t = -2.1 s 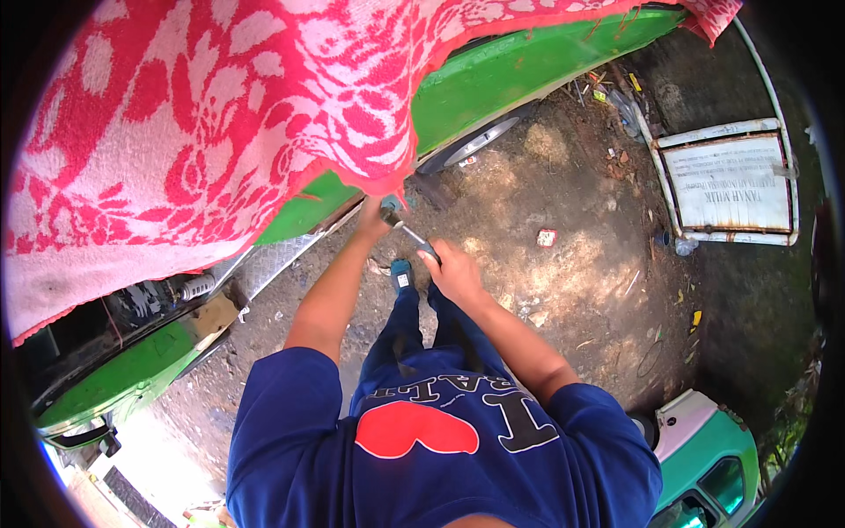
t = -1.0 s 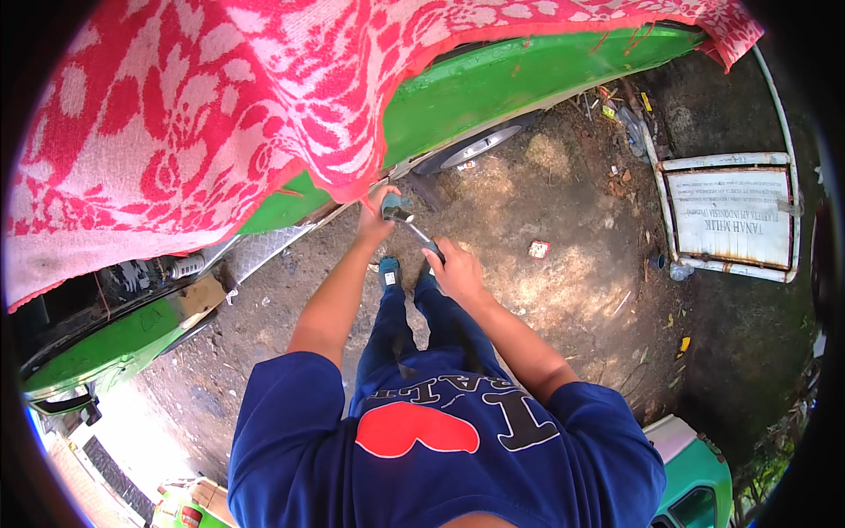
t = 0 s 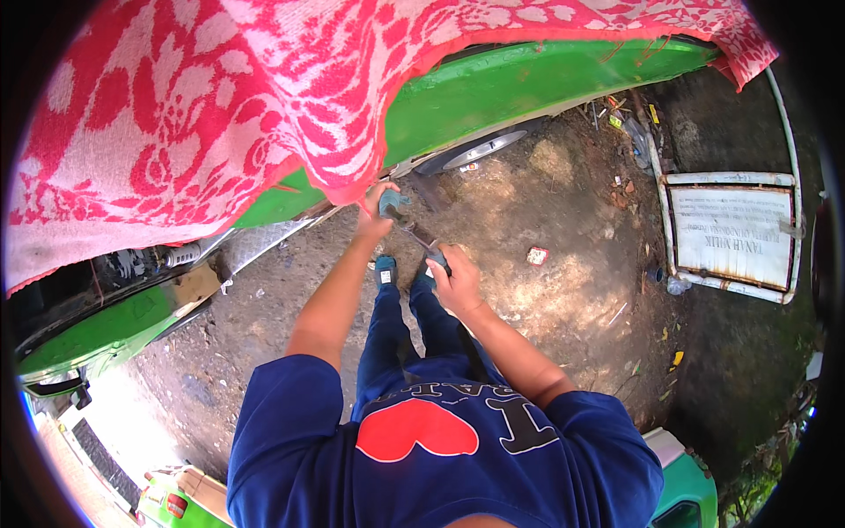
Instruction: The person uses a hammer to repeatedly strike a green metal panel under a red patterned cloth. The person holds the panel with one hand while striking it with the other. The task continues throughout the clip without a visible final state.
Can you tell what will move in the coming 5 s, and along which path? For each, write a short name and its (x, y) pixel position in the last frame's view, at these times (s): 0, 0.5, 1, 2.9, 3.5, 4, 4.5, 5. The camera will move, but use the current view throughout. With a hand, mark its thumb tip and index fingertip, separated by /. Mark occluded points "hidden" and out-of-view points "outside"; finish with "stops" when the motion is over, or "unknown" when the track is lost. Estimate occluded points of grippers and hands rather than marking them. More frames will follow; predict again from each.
hammer with dark grip: (424, 244) (423, 239) (424, 232) hidden (458, 239) (452, 267) (450, 262) (465, 249)
chisel wrapped in teal cloth: (389, 202) (386, 199) (383, 204) (390, 209) (396, 215) (394, 215) (385, 208) (359, 192)
left hand: (393, 205)/(395, 188) (390, 199)/(393, 183) (389, 213)/(391, 196) (392, 213)/(398, 196) (397, 217)/(402, 201) (395, 219)/(400, 203) (388, 213)/(392, 196) (376, 194)/(374, 181)

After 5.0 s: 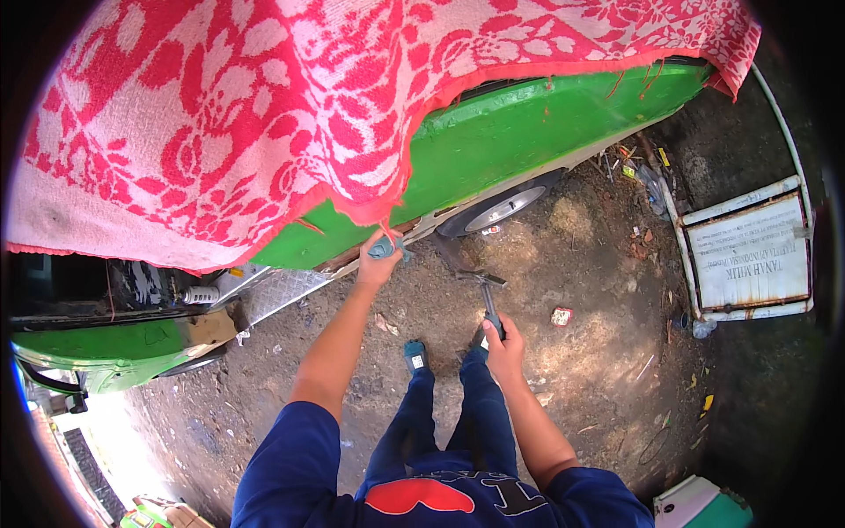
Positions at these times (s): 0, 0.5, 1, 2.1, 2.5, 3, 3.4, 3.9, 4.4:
hammer with dark grip: (490, 305) (464, 282) (416, 273) (421, 276) (422, 274) (431, 276) (415, 274) (444, 282) (478, 285)
chisel wrapped in teal cloth: (383, 247) (394, 246) (399, 240) (406, 245) (398, 242) (394, 246) (402, 243) (399, 258) (375, 248)
left hand: (400, 250)/(398, 237) (412, 247)/(407, 233) (418, 244)/(411, 231) (419, 249)/(412, 235) (415, 247)/(406, 236) (408, 247)/(400, 236) (417, 247)/(410, 236) (414, 257)/(409, 241) (400, 239)/(392, 233)
right hand: (484, 324)/(489, 317) (463, 316)/(475, 295) (435, 309)/(425, 281) (440, 305)/(426, 273) (432, 314)/(422, 279) (436, 305)/(428, 272) (435, 313)/(426, 278) (448, 314)/(447, 277) (477, 319)/(486, 286)

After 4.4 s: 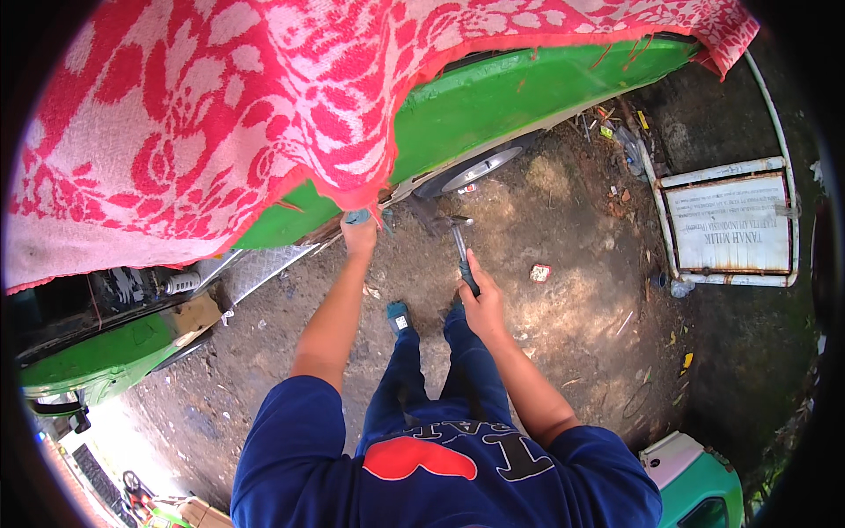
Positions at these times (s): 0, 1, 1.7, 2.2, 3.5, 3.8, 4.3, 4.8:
hammer with dark grip: (462, 251) (471, 259) (443, 250) (452, 249) (444, 257) (447, 253) (444, 263) (385, 257)
chisel wrapped in teal cloth: (357, 216) (376, 222) (384, 212) (384, 231) (357, 217) (347, 230) (351, 230) (362, 223)
left hand: (381, 206)/(373, 200) (395, 216)/(385, 209) (400, 211)/(393, 203) (399, 225)/(392, 217) (375, 214)/(370, 208) (368, 228)/(363, 219) (371, 230)/(367, 221) (373, 226)/(370, 211)
right hand: (462, 284)/(470, 252) (471, 289)/(480, 257) (445, 278)/(448, 245) (452, 272)/(456, 240) (446, 286)/(451, 255) (448, 283)/(454, 252) (447, 292)/(453, 262) (398, 280)/(389, 250)

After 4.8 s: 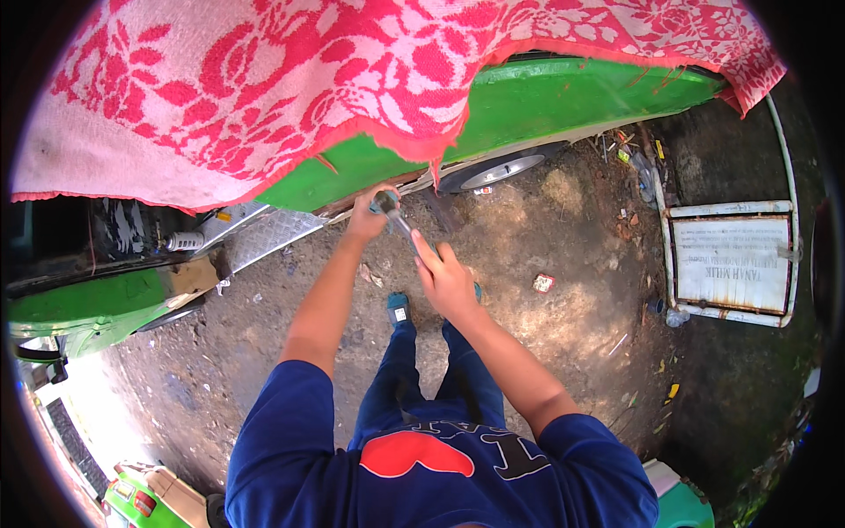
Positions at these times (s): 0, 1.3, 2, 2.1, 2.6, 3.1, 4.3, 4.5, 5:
hammer with dark grip: (408, 234) (455, 258) (471, 246) (471, 243) (468, 245) (458, 247) (455, 258) (443, 269) (450, 266)
chisel wrapped in teal cloth: (383, 202) (377, 223) (397, 223) (397, 223) (401, 220) (402, 207) (398, 227) (396, 223) (395, 243)
left hand: (393, 206)/(392, 191) (393, 224)/(390, 214) (411, 218)/(406, 206) (410, 218)/(404, 206) (414, 220)/(398, 206) (413, 206)/(405, 192) (410, 222)/(404, 210) (408, 219)/(403, 207) (406, 240)/(401, 228)
right hand: (417, 259)/(414, 228) (452, 285)/(460, 255) (470, 273)/(477, 244) (471, 271)/(478, 242) (468, 273)/(474, 243) (461, 276)/(464, 246) (457, 286)/(460, 256) (445, 292)/(447, 264) (454, 294)/(456, 265)

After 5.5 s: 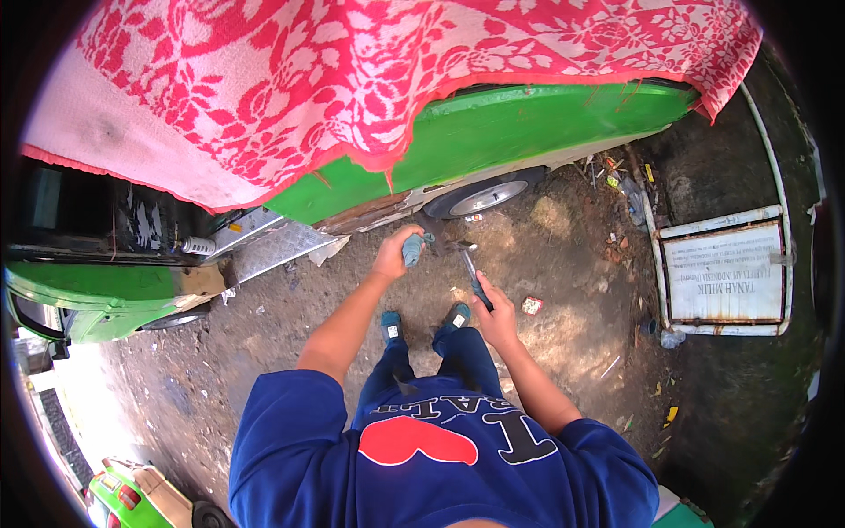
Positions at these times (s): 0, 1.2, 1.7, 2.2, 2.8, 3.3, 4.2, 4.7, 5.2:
hammer with dark grip: (473, 273) (515, 232) (505, 238) (492, 240) (473, 236) (463, 230) (465, 241) (468, 238) (460, 238)
chisel wrapped in teal cloth: (413, 248) (431, 237) (430, 220) (424, 222) (418, 215) (416, 219) (425, 223) (426, 219) (426, 210)
left hand: (423, 246)/(420, 232) (441, 238)/(439, 219) (440, 221)/(437, 206) (435, 221)/(431, 207) (431, 214)/(424, 200) (431, 216)/(421, 206) (431, 221)/(429, 205) (430, 214)/(431, 200) (437, 209)/(431, 199)
right hand: (473, 299)/(479, 271) (518, 260)/(523, 233) (510, 267)/(516, 242) (498, 267)/(502, 242) (479, 260)/(480, 231) (470, 256)/(467, 227) stops

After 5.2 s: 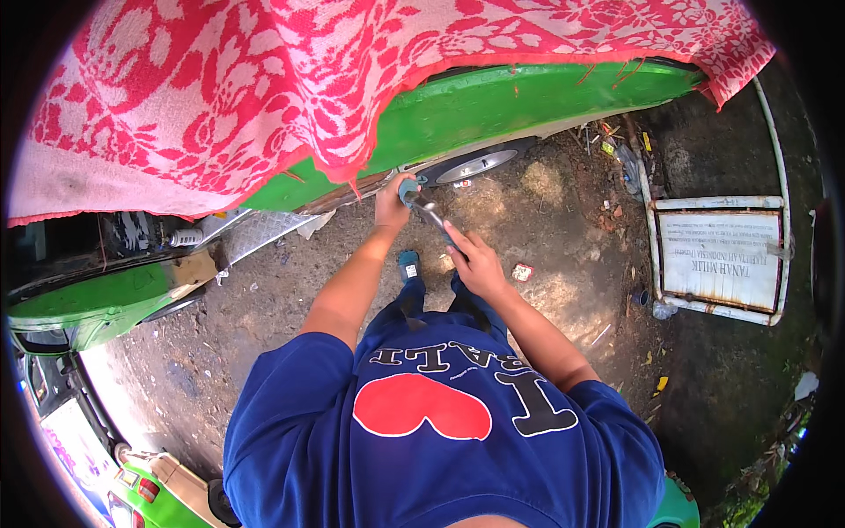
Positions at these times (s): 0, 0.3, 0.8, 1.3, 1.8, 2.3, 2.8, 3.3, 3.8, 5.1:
hammer with dark grip: (441, 226) (443, 221) (459, 226) (463, 223) (468, 226) (459, 225) (448, 224) (437, 215) (448, 226) (449, 225)
chisel wrapped in teal cloth: (408, 190) (409, 188) (412, 207) (413, 210) (410, 203) (403, 201) (409, 195) (405, 184) (406, 205) (397, 220)
left hand: (420, 189)/(413, 179) (421, 186)/(414, 176) (422, 203)/(416, 192) (424, 204)/(416, 191) (413, 201)/(413, 189) (410, 205)/(406, 190) (417, 194)/(408, 180) (417, 183)/(408, 172) (416, 205)/(407, 190) (405, 219)/(397, 204)
right hand: (452, 249)/(449, 221) (452, 247)/(449, 219) (463, 251)/(464, 221) (466, 248)/(470, 218) (471, 252)/(474, 223) (463, 249)/(466, 221) (453, 249)/(455, 219) (444, 241)/(442, 212) (454, 250)/(454, 222) (455, 249)/(456, 220)

